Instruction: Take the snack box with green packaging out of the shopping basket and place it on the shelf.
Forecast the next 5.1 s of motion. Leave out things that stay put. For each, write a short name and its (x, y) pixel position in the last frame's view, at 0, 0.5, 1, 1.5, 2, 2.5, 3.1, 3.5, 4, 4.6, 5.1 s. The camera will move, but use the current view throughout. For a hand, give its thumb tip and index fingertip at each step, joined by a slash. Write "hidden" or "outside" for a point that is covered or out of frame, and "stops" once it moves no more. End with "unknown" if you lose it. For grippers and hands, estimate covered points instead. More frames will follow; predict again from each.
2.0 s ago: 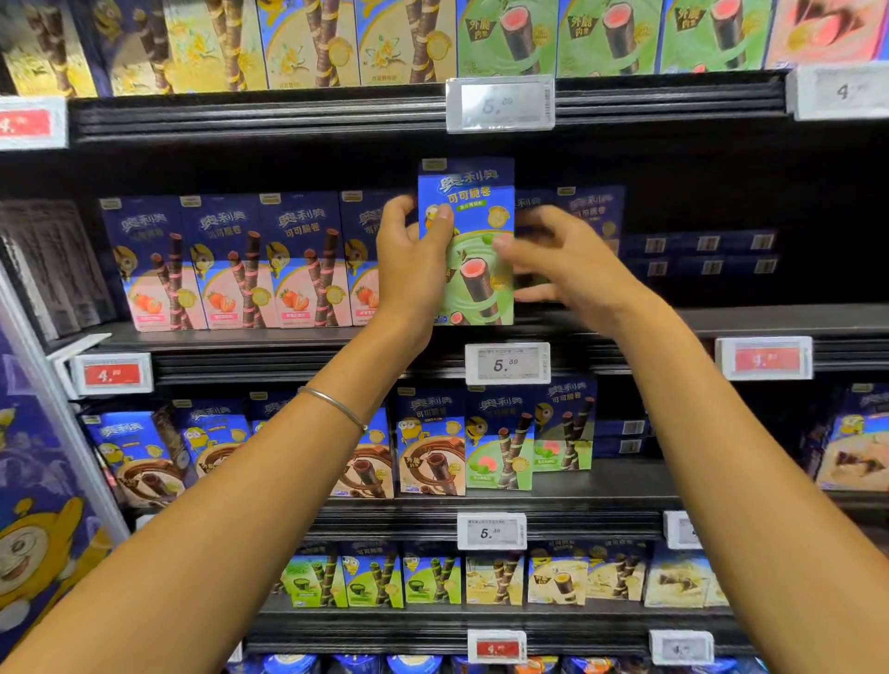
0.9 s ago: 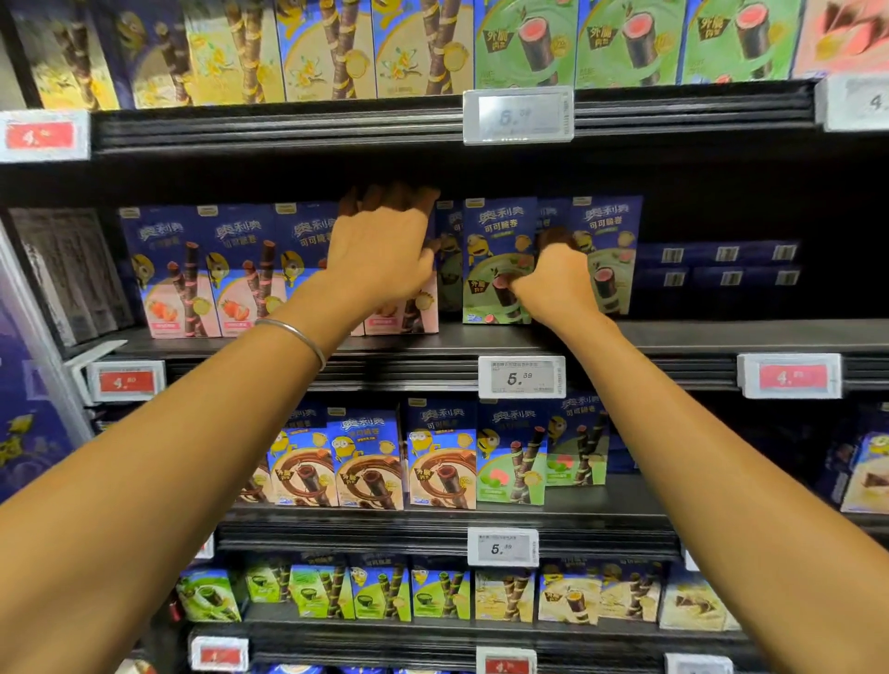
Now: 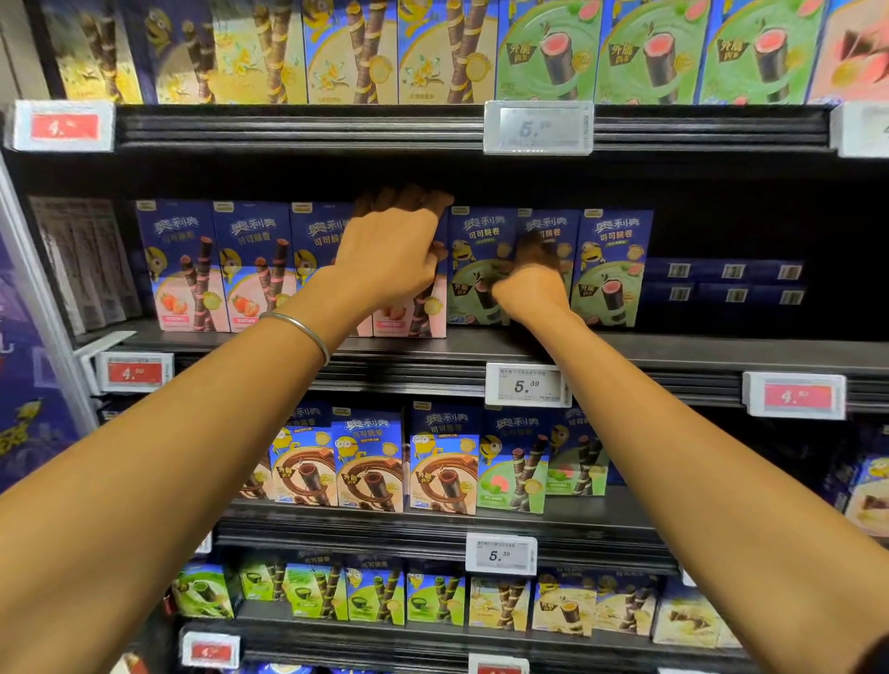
left hand: (438, 242)/(423, 222) (445, 255)/(412, 203) (416, 493)/(402, 458) outside outside outside outside outside outside outside outside
right hand: (485, 288)/(524, 247) (518, 263)/(549, 260) (643, 498)/(640, 480) outside outside outside outside outside outside outside outside

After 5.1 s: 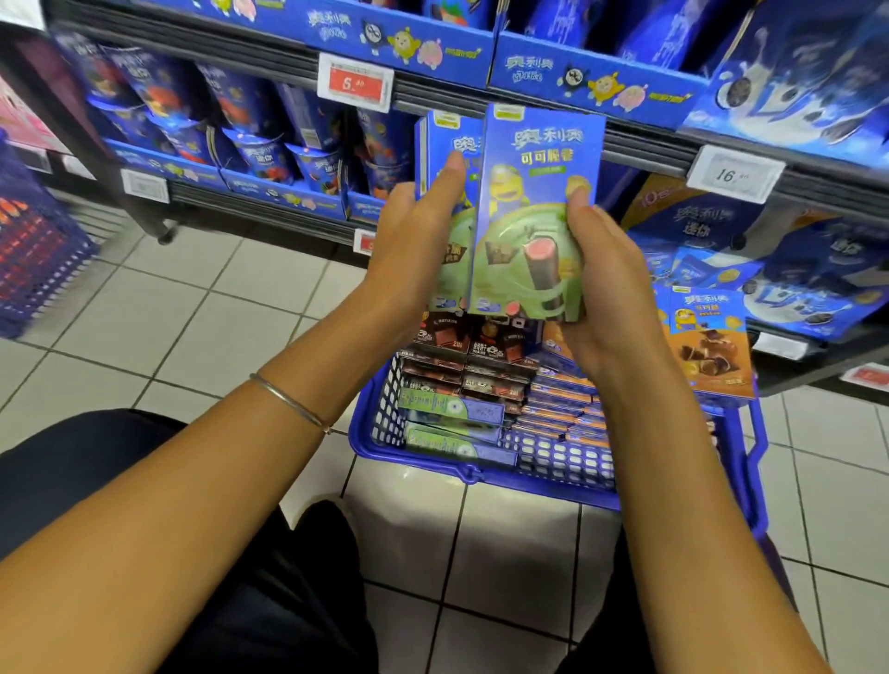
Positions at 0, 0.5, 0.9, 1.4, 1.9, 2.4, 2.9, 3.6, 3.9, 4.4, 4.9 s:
green and blue Oreo wafer roll box: (451, 215) (412, 167) (421, 163) (423, 158) (421, 176) (454, 288) (476, 314) (485, 314) (489, 308) (486, 313) (471, 296)
green and blue Oreo wafer roll box: (535, 213) (474, 189) (480, 192) (482, 186) (482, 193) (469, 275) (486, 305) (496, 306) (501, 296) (494, 302) (469, 272)
green and blue Oreo wafer roll box: (451, 406) (451, 406) (433, 402) (448, 381) (626, 183) (524, 196) (519, 197) (524, 198) (517, 185) (510, 196) (463, 178)
green and blue Oreo wafer roll box: hidden hidden hidden hidden (457, 422) (457, 422) (440, 422) (455, 421) (559, 343) (610, 206) (534, 154)
left hand: (465, 146)/(456, 193) (481, 185)/(462, 199) (498, 182)/(474, 201) (499, 171)/(472, 193) (490, 185)/(493, 210) (488, 130)/(511, 198) (510, 198)/(519, 217) (510, 201)/(526, 217) (508, 186)/(532, 203) (535, 165)/(530, 193) (466, 123)/(485, 193)
right hand: (568, 195)/(536, 209) (508, 295)/(479, 308) (445, 435)/(443, 434) (475, 386)/(453, 367) (656, 220)/(706, 173) (541, 225)/(541, 198) (449, 417)/(460, 426) (465, 438)/(466, 419) (578, 297)/(576, 306) (631, 210)/(610, 206) (562, 190)/(526, 189)

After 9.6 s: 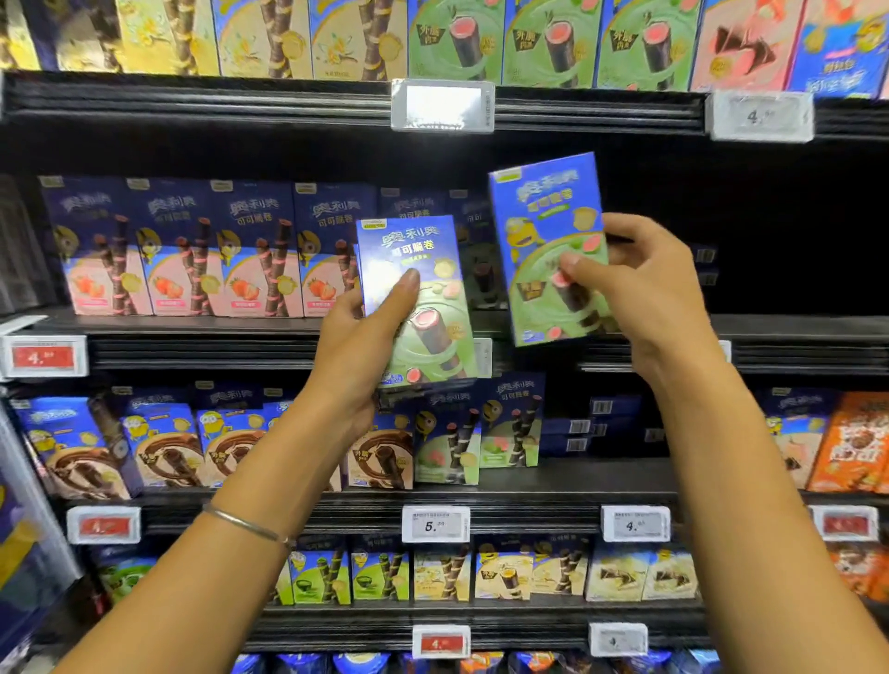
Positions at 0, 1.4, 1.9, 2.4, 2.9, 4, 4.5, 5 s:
green and blue Oreo wafer roll box: (417, 391) (377, 290) (367, 275) (371, 317) (335, 294) (354, 298) (471, 252) (514, 256)
green and blue Oreo wafer roll box: (418, 302) (427, 298) (418, 301) (443, 281) (445, 251) (415, 251) (420, 273) (420, 273)
green and blue Oreo wafer roll box: (551, 250) (542, 249) (527, 239) stops
left hand: (418, 279)/(417, 283) (422, 275)/(416, 282) (410, 275)/(400, 281) (366, 284)/(371, 283) (307, 280)/(305, 277) (317, 284)/(306, 281) (428, 226)/(420, 224) (432, 252)/(434, 179)
right hand: (564, 259)/(585, 229) (563, 268)/(591, 258) (545, 231)/(565, 232) (446, 282)/(461, 271) (447, 255)/(488, 245) (422, 244)/(465, 242) (471, 273)/(499, 246) (515, 268)/(549, 253)

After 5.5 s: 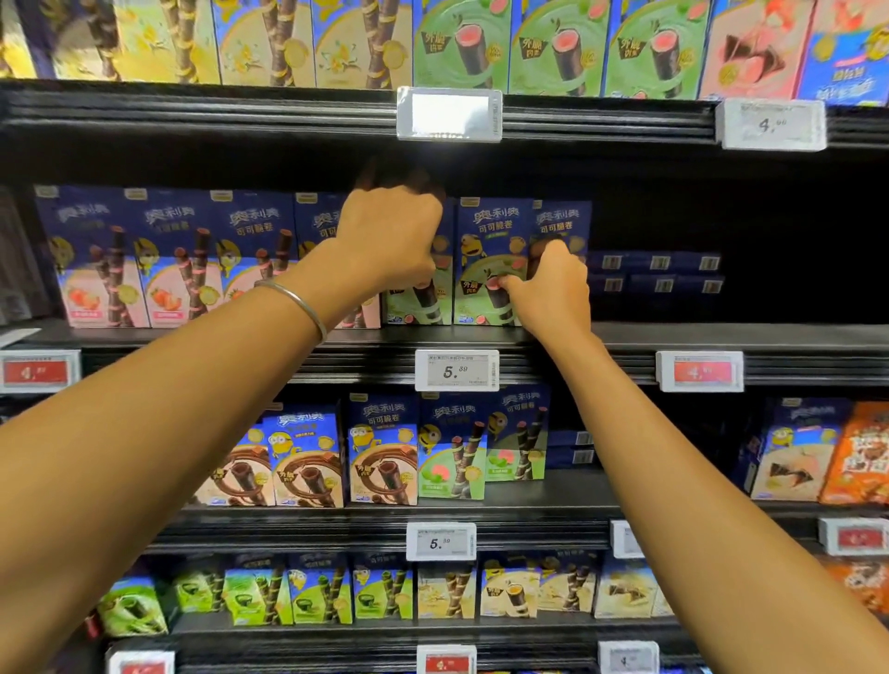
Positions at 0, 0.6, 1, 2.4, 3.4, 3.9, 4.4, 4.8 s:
left hand: (427, 261)/(423, 218) (460, 267)/(433, 203) (456, 486)/(444, 444) outside outside outside outside outside
right hand: (501, 274)/(534, 260) (522, 257)/(538, 258) (605, 424)/(604, 406) outside outside outside outside outside

